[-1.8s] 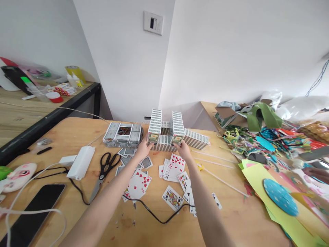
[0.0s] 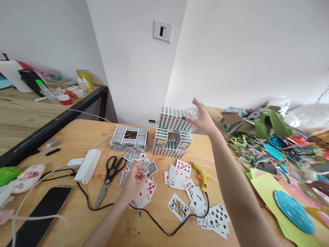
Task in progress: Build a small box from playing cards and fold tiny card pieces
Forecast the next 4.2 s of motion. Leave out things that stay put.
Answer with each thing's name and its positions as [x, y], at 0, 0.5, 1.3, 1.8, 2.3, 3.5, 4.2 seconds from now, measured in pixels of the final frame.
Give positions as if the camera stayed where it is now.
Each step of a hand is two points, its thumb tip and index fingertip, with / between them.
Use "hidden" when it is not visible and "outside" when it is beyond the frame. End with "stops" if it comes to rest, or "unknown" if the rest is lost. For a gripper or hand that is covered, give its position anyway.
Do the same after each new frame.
small green card box: [161, 138] [162, 137] [161, 136] [161, 136] [167, 135] [163, 138] [163, 138]
left hand: [146, 175]/[143, 162] [166, 152]/[154, 142] [163, 150]/[155, 139] [160, 145]/[157, 135] [171, 140]/[165, 128] [143, 198]/[147, 182] [146, 167]/[150, 164]
right hand: [185, 119]/[192, 103] [172, 151]/[179, 144] [177, 150]/[183, 143] [180, 146]/[180, 141] unknown

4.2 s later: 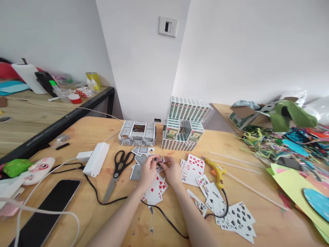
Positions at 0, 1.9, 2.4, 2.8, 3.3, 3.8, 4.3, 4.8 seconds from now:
small cut card piece: [159, 161] [160, 160] [154, 152] [159, 159] [162, 161] [164, 155] stops
left hand: [155, 160]/[159, 157] [160, 164]/[161, 155] [154, 154]/[151, 147] [158, 158]/[152, 147] [153, 156]/[153, 157] [154, 159]/[154, 154] [137, 173]/[139, 165] [141, 158]/[142, 157]
right hand: [162, 163]/[164, 158] [182, 160]/[180, 153] [163, 159]/[160, 157] [162, 162]/[163, 163] [168, 157]/[168, 163] [172, 155]/[173, 151] [159, 167]/[161, 160] [169, 156]/[169, 162]

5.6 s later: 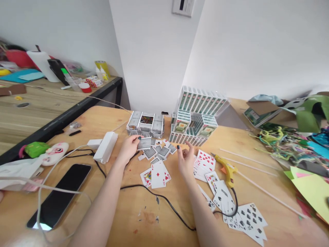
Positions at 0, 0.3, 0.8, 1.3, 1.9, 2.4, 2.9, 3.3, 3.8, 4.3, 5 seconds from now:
grey cut card piece: [145, 143] [162, 158] [181, 151] [185, 147] stops
grey cut card piece: hidden hidden hidden hidden [165, 155] [172, 151] [169, 153] [167, 154] [179, 152] [175, 155] [170, 153]
left hand: [141, 140]/[145, 138] [157, 149]/[159, 147] [145, 150]/[147, 146] [150, 155]/[146, 142] [150, 151]/[150, 144] [153, 152]/[153, 145] [150, 141]/[151, 142] [161, 148]/[161, 151] [157, 144]/[159, 146] [161, 146]/[161, 150] [166, 152]/[170, 149]
right hand: [179, 148]/[182, 144] [167, 153]/[166, 149] [184, 149]/[184, 146] [183, 151]/[183, 145] [167, 161]/[167, 149] [176, 158]/[174, 148] unknown

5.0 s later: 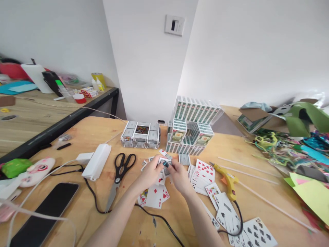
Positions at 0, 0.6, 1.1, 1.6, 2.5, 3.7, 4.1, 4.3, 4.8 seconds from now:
small stack of cut card pieces: [164, 161] [166, 165] [164, 165] [158, 158] [165, 163] [165, 159] [166, 164] [163, 159] [156, 156]
grey cut card piece: [168, 165] [168, 166] [167, 167] [166, 169] [173, 168] [176, 162] [169, 161] [165, 161] [168, 158]
left hand: [164, 164]/[167, 161] [161, 158]/[165, 160] [159, 155]/[163, 157] [155, 153]/[159, 152] [163, 160]/[157, 170] [162, 159]/[157, 170] [165, 163]/[163, 173] [160, 159]/[158, 170] [156, 157]/[157, 161]
right hand: [167, 164]/[166, 167] [168, 162]/[165, 163] [166, 163]/[163, 162] [165, 166]/[163, 168] [170, 163]/[169, 164] [178, 158]/[177, 158] unknown

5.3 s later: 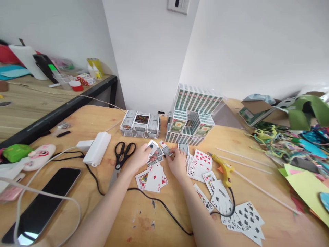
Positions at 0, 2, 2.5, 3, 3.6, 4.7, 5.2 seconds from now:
small stack of cut card pieces: [153, 148] [157, 146] hidden hidden [156, 148] [157, 149] [159, 150]
right hand: [169, 156]/[169, 153] [167, 152]/[169, 149] [170, 151]/[170, 152] [170, 153]/[170, 156] [174, 153]/[178, 149] [169, 152]/[167, 155] [160, 157]/[162, 166]

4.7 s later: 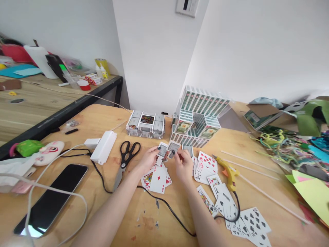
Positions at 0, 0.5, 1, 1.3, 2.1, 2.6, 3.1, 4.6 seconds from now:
small stack of cut card pieces: [162, 150] [164, 151] [146, 142] [147, 142] [159, 151] [152, 143] [145, 142] [162, 150]
left hand: [163, 151]/[166, 148] [166, 153]/[168, 149] [150, 142]/[149, 141] [150, 143]/[150, 142] [160, 145]/[166, 147] [157, 148]/[157, 141] [149, 144]/[148, 141] [163, 153]/[164, 149]
right hand: [175, 153]/[172, 156] [165, 157]/[166, 167] [162, 160]/[166, 146] [165, 157]/[165, 156] [169, 154]/[172, 148] [169, 153]/[167, 148] [157, 163]/[159, 151] [164, 155]/[169, 155]

